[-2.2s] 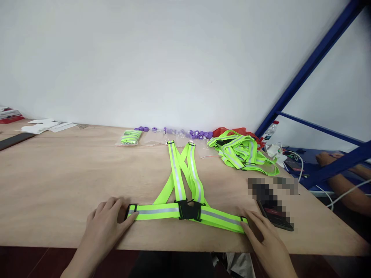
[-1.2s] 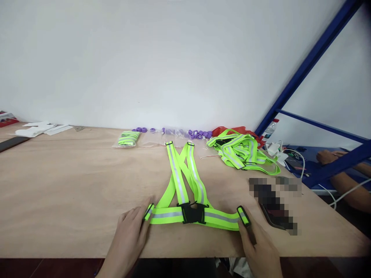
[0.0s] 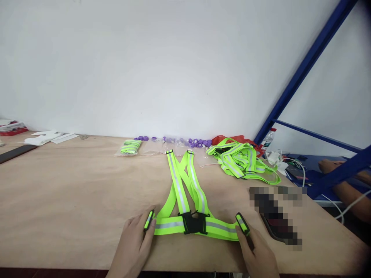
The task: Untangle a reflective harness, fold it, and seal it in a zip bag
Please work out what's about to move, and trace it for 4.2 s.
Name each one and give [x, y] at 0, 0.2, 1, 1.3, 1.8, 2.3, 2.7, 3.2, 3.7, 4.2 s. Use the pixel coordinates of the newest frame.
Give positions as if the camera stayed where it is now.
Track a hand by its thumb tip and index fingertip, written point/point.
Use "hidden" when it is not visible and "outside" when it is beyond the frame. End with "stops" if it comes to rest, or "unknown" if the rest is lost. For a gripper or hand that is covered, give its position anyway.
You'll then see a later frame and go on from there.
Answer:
left hand: [154, 217]/[158, 207] [150, 216]/[155, 203] [149, 216]/[151, 213] [146, 217]/[146, 208] [144, 214]/[141, 222] [190, 229]/[198, 217] [198, 244]/[204, 228] [196, 248]/[208, 233] [197, 244]/[205, 227] [199, 244]/[207, 228]
right hand: [236, 227]/[236, 216] [237, 228]/[238, 223] [238, 229]/[238, 224] [238, 229]/[238, 227] [237, 230]/[235, 217] [236, 232]/[233, 218] [244, 227]/[241, 227] [190, 212]/[194, 222] [244, 207]/[251, 200] [251, 208]/[249, 199]

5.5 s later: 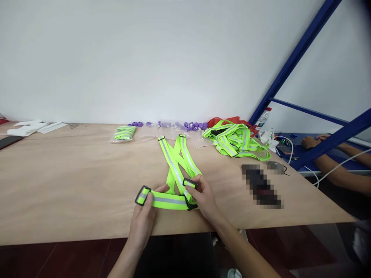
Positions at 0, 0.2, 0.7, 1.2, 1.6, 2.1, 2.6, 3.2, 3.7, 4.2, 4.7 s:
left hand: [153, 191]/[166, 188] [143, 194]/[156, 187] [139, 194]/[148, 185] [164, 213]/[177, 193] [165, 211]/[177, 199] [160, 212]/[177, 200] [163, 211]/[178, 200] [168, 195]/[175, 192] [155, 187]/[163, 181] [153, 188]/[161, 181] [148, 188]/[158, 187]
right hand: [185, 185]/[191, 185] [180, 191]/[185, 194] [168, 208]/[169, 205] [169, 216]/[167, 219] [179, 221]/[171, 225] [205, 202]/[196, 193] [206, 202]/[196, 195] [194, 210]/[179, 201] [175, 214]/[167, 201] [164, 211]/[166, 208] [168, 210]/[164, 205]

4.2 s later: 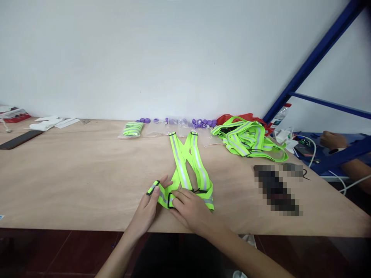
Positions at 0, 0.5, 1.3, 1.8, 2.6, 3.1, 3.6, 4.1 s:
neon green reflective harness: [186, 178] [186, 178] [186, 179] [188, 179] [196, 175] stops
left hand: [160, 185]/[167, 178] [154, 185]/[165, 185] [152, 184]/[156, 175] [163, 184]/[167, 182] [213, 206]/[211, 202] [214, 217]/[207, 204] [212, 212]/[209, 197] [209, 212]/[215, 197]
right hand: [170, 209]/[172, 206] [174, 208]/[170, 203] [179, 206]/[172, 201] [180, 211]/[175, 201] [178, 223]/[177, 217] [177, 229]/[178, 211] [220, 210]/[212, 204] [219, 207]/[211, 204]

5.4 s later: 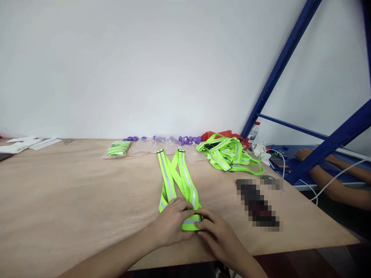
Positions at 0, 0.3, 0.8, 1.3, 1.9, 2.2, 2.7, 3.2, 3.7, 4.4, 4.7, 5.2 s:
neon green reflective harness: [180, 192] [180, 192] [180, 192] [179, 193] [178, 193] [178, 194] [178, 197] [179, 201] [181, 207] [180, 211] [180, 212] [180, 204]
left hand: [193, 234]/[198, 217] [193, 235]/[198, 215] [193, 234]/[198, 212] [191, 233]/[193, 210] [191, 236]/[196, 209] [183, 247]/[192, 216] [176, 273]/[184, 221] [168, 266]/[186, 225] [171, 264]/[188, 236] [176, 269]/[187, 242] [177, 267]/[187, 241] [178, 218]/[180, 217]
right hand: [202, 230]/[195, 230] [203, 229]/[198, 233] [201, 240]/[195, 218] [195, 235]/[183, 217] [195, 239]/[182, 220] [196, 240]/[182, 221] [197, 247]/[181, 226] [194, 255]/[184, 231] [195, 258]/[187, 239] [204, 258]/[188, 245] [206, 259]/[188, 248] [196, 220]/[189, 214]

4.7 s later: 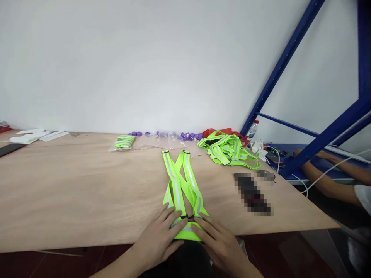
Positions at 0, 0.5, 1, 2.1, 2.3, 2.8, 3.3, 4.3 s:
neon green reflective harness: [184, 198] [184, 191] [183, 191] [182, 191] [181, 193] [184, 190] stops
left hand: [181, 241]/[190, 221] [182, 202]/[183, 202] [181, 196]/[181, 195] [188, 188]/[197, 184] [188, 189]/[197, 185] [182, 221]/[184, 205] [178, 216]/[182, 203] [181, 214]/[180, 202]
right hand: [206, 234]/[191, 226] [198, 204]/[192, 199] [192, 193]/[189, 193] [187, 219]/[184, 197] [187, 221]/[185, 198] [188, 216]/[185, 195] [195, 217]/[190, 198] [199, 211]/[191, 200]

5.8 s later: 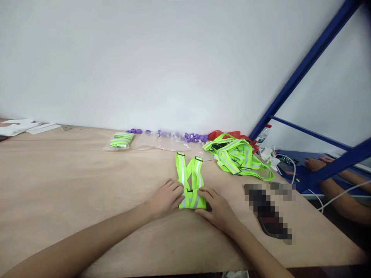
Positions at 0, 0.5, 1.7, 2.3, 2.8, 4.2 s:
neon green reflective harness: [191, 188] [181, 185] [180, 184] [179, 184] [175, 184] [175, 186]
left hand: [183, 196]/[182, 197] [178, 203]/[174, 193] [177, 179]/[183, 181] [178, 181]/[183, 183] [184, 178]/[196, 178] [187, 179]/[194, 179]
right hand: [196, 207]/[195, 193] [186, 203]/[186, 189] [183, 202]/[181, 188] [182, 203]/[179, 188] [184, 203]/[181, 193] [173, 209]/[172, 186]

